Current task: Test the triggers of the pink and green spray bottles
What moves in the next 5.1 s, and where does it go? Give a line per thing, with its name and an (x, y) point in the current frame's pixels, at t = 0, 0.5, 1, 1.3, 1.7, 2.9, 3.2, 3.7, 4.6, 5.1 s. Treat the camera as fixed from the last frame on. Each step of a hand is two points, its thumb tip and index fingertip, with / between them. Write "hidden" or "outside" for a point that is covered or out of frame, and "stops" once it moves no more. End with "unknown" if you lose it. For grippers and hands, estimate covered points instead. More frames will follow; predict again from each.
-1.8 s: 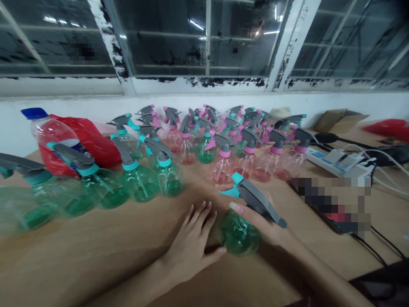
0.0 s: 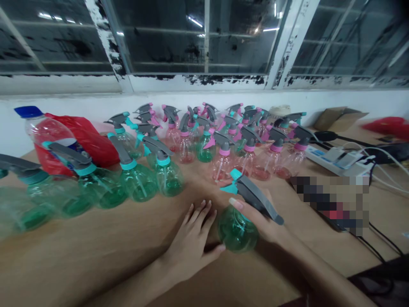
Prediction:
right hand: (229, 202)/(223, 188) (230, 202)/(225, 192) (230, 201)/(226, 194) (228, 200)/(223, 189) (228, 201)/(222, 187) (229, 198)/(227, 199) (228, 199)/(222, 190) unknown

